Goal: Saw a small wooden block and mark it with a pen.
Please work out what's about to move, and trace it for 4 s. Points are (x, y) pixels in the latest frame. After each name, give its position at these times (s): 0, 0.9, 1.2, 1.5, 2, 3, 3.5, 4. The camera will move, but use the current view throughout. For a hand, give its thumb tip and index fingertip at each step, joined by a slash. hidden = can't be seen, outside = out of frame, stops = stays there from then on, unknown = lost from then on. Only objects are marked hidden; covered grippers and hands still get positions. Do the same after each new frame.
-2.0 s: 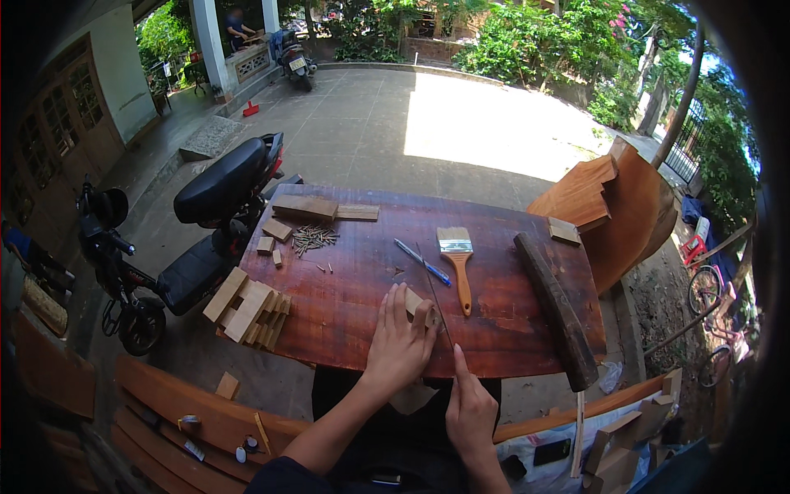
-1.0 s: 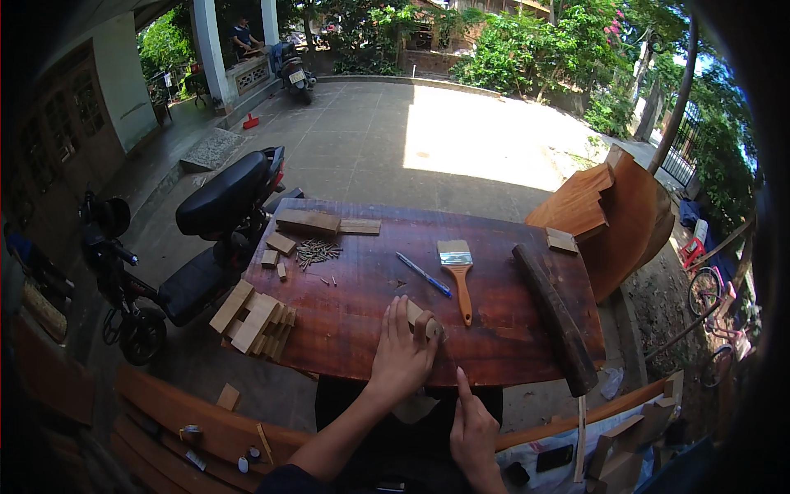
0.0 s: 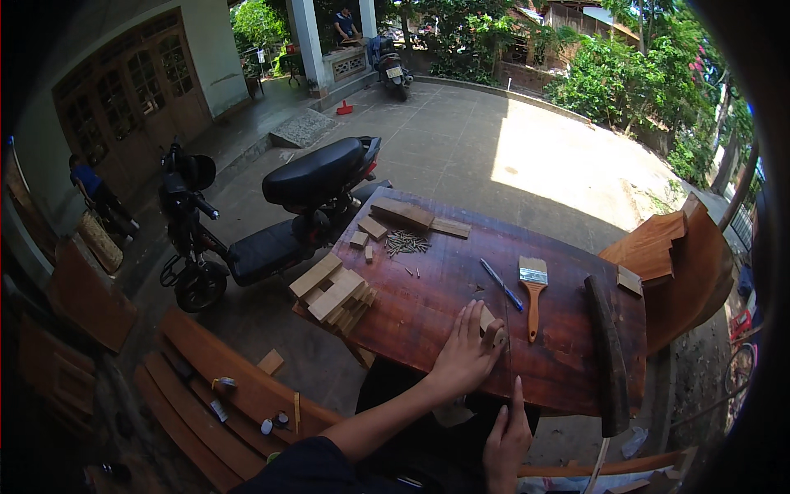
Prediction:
hacksaw blade: (509, 331) (512, 344) (509, 344) (510, 349) (509, 353) (511, 347) (514, 346) (520, 349)
right hand: (511, 408)/(525, 377) (517, 417)/(524, 398) (518, 418)/(524, 400) (512, 423)/(515, 406) (506, 417)/(503, 410) (508, 414)/(510, 404) (508, 414)/(507, 410) (511, 416)/(509, 412)

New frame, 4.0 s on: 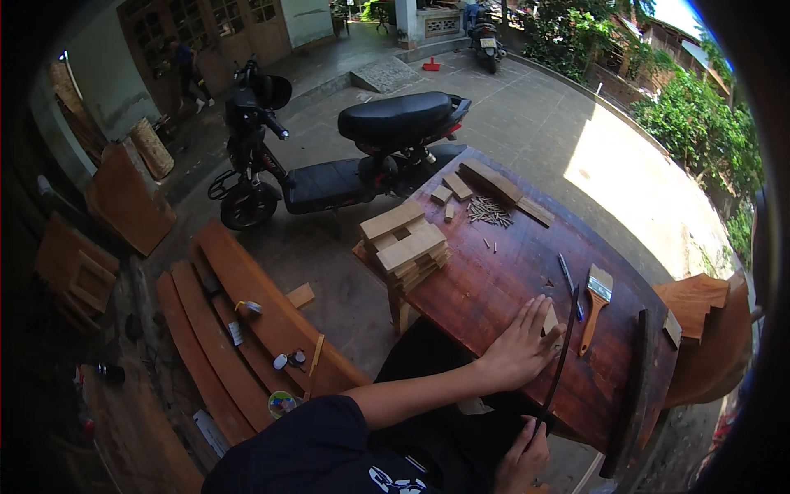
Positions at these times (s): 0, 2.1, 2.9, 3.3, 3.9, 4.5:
hacksaw blade: (564, 356) (528, 384) (539, 369) (539, 369) (537, 368) (532, 372)
left hand: (559, 349)/(568, 321) (538, 343)/(543, 317) (541, 337)/(547, 313) (543, 338)/(546, 314) (541, 337)/(546, 305) (537, 340)/(546, 303)
right hand: (534, 422)/(531, 417) (503, 436)/(503, 440) (509, 432)/(505, 444) (509, 431)/(506, 442) (508, 430)/(504, 440) (505, 433)/(500, 446)

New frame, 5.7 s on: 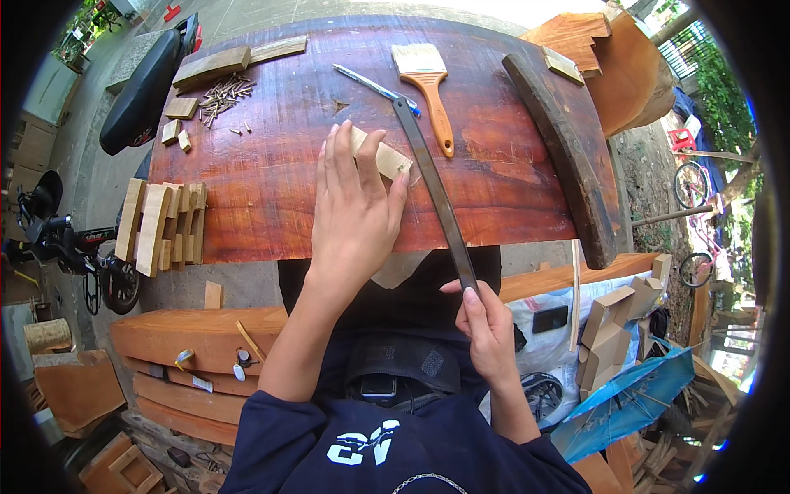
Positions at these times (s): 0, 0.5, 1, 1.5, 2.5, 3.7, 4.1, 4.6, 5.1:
hacksaw blade: (437, 195) (433, 206) (431, 206) (429, 197) (430, 195) (430, 181) (433, 193) stops
right hand: (473, 290)/(448, 289) (471, 293)/(435, 304) (467, 293)/(432, 306) (461, 283)/(427, 296) (451, 282)/(419, 295) (451, 269)/(420, 281) (454, 273)/(420, 288) (452, 275)/(417, 291) (446, 274)/(412, 292)

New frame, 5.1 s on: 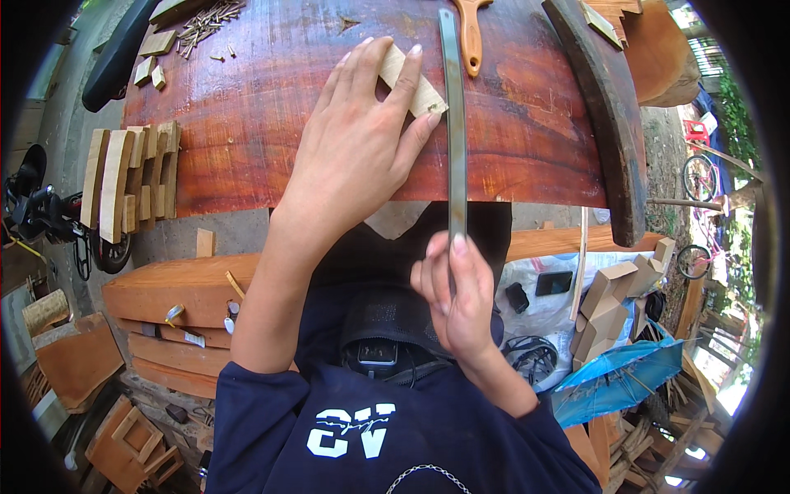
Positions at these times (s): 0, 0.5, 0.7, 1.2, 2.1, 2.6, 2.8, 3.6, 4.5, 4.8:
right hand: (468, 233)/(426, 250) (470, 234)/(429, 253) (465, 233)/(423, 250) (468, 234)/(428, 252) (470, 228)/(431, 247) (467, 235)/(429, 253) (466, 231)/(425, 248) (460, 235)/(419, 248) (456, 230)/(409, 235) (454, 230)/(409, 235)

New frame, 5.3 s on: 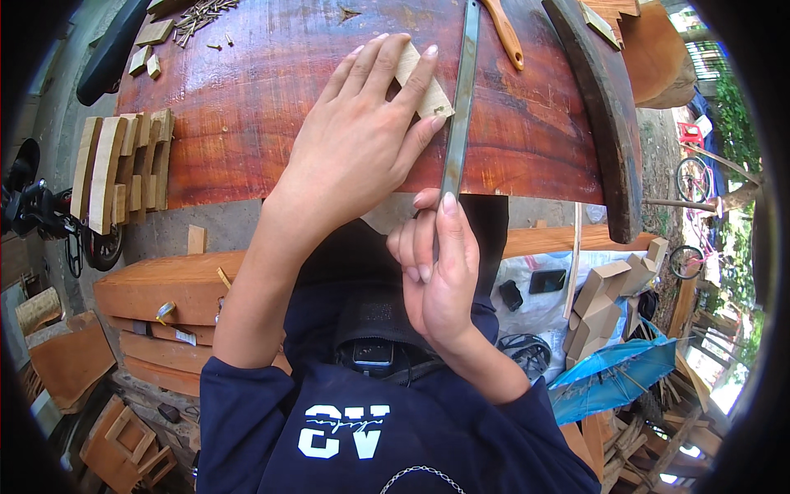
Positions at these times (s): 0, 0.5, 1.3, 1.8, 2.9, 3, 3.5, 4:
hacksaw blade: (463, 101) (463, 130) (453, 125) (461, 103) (458, 116) (456, 111) (457, 117) (461, 129)
small light wooden block: (422, 82) (425, 89) (418, 86) (423, 86) (423, 94) stops
right hand: (459, 205)/(411, 212) (461, 226)/(415, 237) (452, 225)/(408, 239) (455, 211)/(409, 223) (460, 226)/(419, 243) (461, 220)/(419, 239) (460, 223)/(418, 240) (459, 220)/(415, 231)

